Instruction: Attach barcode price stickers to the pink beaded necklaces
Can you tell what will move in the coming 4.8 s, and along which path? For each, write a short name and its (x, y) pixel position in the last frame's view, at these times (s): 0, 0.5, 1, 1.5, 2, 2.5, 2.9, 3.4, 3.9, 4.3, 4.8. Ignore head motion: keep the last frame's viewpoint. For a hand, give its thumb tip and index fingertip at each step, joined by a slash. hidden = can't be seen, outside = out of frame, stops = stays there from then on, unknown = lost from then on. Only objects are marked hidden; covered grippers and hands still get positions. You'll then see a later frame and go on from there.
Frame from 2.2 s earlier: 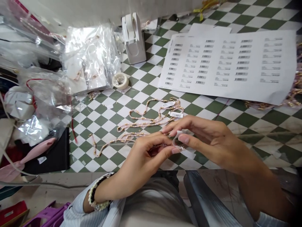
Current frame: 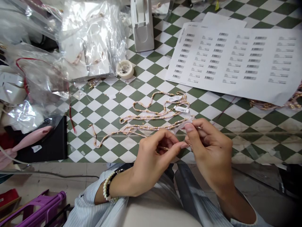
white barcode price sticker: (185, 131) (182, 134) (175, 140) (177, 145) (178, 140) (179, 151) (180, 162) (180, 161) (177, 150) (177, 145) (175, 142)
pink beaded necklace: (134, 134) (131, 133) (125, 132) stops
left hand: (186, 144)/(175, 147) (176, 149)/(180, 147) (170, 146)/(174, 145) (168, 148)/(173, 147) (168, 149)/(178, 150) (173, 153)/(178, 152) (178, 159)/(177, 158) (185, 167)/(178, 156) (177, 157)/(179, 155) (178, 157)/(180, 153) (176, 153)/(177, 148)
right hand: (187, 123)/(186, 133) (183, 127)/(186, 141) (179, 130)/(191, 147) (177, 133)/(190, 149) (177, 135)/(192, 151) (174, 142)/(192, 154) (171, 143)/(189, 159) (174, 144)/(190, 158) (175, 140)/(184, 156) (173, 140)/(187, 156) (174, 141)/(187, 156)

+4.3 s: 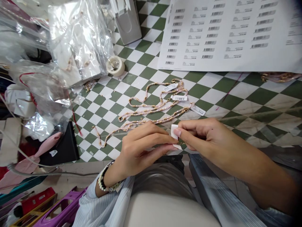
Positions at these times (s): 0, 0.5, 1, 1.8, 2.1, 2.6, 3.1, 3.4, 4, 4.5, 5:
white barcode price sticker: (176, 136) (173, 133) (172, 134) (172, 134) (171, 134) (171, 134) (170, 137) (170, 137) (170, 138) (170, 132) (170, 135)
left hand: (177, 148)/(178, 143) (176, 145)/(176, 139) (173, 144)/(175, 141) (172, 143)/(174, 141) (171, 141)/(174, 129) (175, 144)/(173, 128) (173, 142)/(170, 140) (174, 139)/(170, 139) (173, 140)/(160, 125) (178, 140)/(162, 120) (182, 136)/(169, 111)
right hand: (172, 132)/(189, 147) (174, 132)/(189, 147) (171, 131)/(188, 146) (171, 132)/(188, 146) (170, 132)/(180, 147) (172, 133)/(190, 149) (168, 136)/(189, 148) (170, 135)/(189, 149) (171, 137)/(188, 151) (170, 141)/(183, 148) (171, 138)/(182, 148)

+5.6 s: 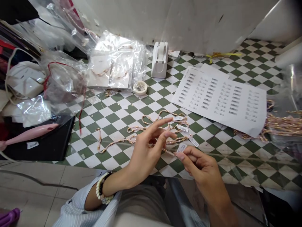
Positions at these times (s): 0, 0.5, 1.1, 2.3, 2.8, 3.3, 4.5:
white barcode price sticker: (182, 149) (184, 154) (188, 154) (182, 148) (186, 147) (184, 149) (184, 149)
pink beaded necklace: (163, 149) (168, 158) (149, 156) (121, 154) (110, 158) (139, 155) (146, 159)
left hand: (172, 134)/(173, 121) (166, 158)/(164, 162) (128, 158)/(135, 153) (68, 156)/(74, 153) unknown
right hand: (177, 152)/(181, 164) (197, 149)/(188, 156) (199, 158)/(202, 161) (187, 156)/(181, 148) (190, 155)/(185, 148) (135, 194)/(142, 165) (188, 171)/(192, 168)

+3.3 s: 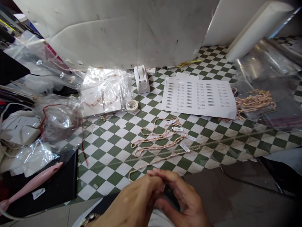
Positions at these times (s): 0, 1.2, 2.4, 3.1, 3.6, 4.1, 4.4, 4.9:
pink beaded necklace: (149, 165) (155, 166) (180, 161) (182, 160) (182, 159) (182, 160) stops
left hand: (155, 200)/(173, 183) (192, 159)/(192, 163) (174, 154)/(175, 156) (182, 153)/(184, 152) (181, 152)/(183, 152) (181, 151)/(184, 152) (182, 151)/(183, 152) (180, 156)/(183, 152)
right hand: (156, 200)/(154, 173) (193, 165)/(195, 161) (195, 149)/(196, 149) (193, 159)/(190, 157) (196, 153)/(189, 158) (192, 157)/(186, 154) (190, 158)/(186, 153) (193, 161)/(192, 154)

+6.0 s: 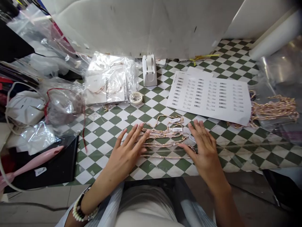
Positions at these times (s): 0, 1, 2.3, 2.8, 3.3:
pink beaded necklace: (160, 152) (181, 154) (180, 154) (178, 152) (144, 139)
pink beaded necklace with tag: (163, 120) (166, 121) (166, 121) (161, 121) (129, 124)
pink beaded necklace with tag: (160, 134) (152, 130) (150, 131) (150, 131) (122, 134)
pink beaded necklace with tag: (161, 143) (138, 142) (138, 144) (142, 143) (125, 141)
left hand: (144, 148)/(151, 133) (169, 154)/(177, 138) (167, 152)/(173, 141) (164, 160)/(180, 156) (211, 204)/(208, 146)
right hand: (180, 142)/(189, 123) (218, 148)/(218, 142) unknown

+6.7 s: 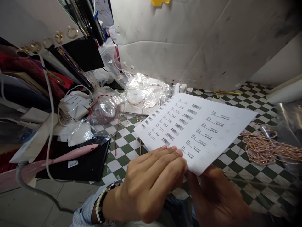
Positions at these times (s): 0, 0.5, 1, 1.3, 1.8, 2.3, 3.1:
pink beaded necklace: (141, 148) (141, 148) (141, 148) (141, 148) (141, 148) (169, 167) (183, 165)
sheet of barcode stickers: (193, 129) (211, 125) (218, 134) stops
white barcode price sticker: (185, 153) (158, 138) (212, 170) (224, 182) (223, 172) (253, 166) (209, 168)
left hand: (186, 173)/(188, 167) (153, 126)/(153, 137) (213, 160)/(204, 167) (224, 162)/(214, 171) (216, 159)/(212, 167) (212, 172)/(209, 170) (203, 171)/(203, 165)
right hand: (182, 178)/(181, 169) (220, 155)/(227, 157) (253, 165)/(243, 161) (240, 179)/(234, 174) (236, 180)/(231, 183) (259, 169)/(261, 160) (213, 164)/(202, 163)

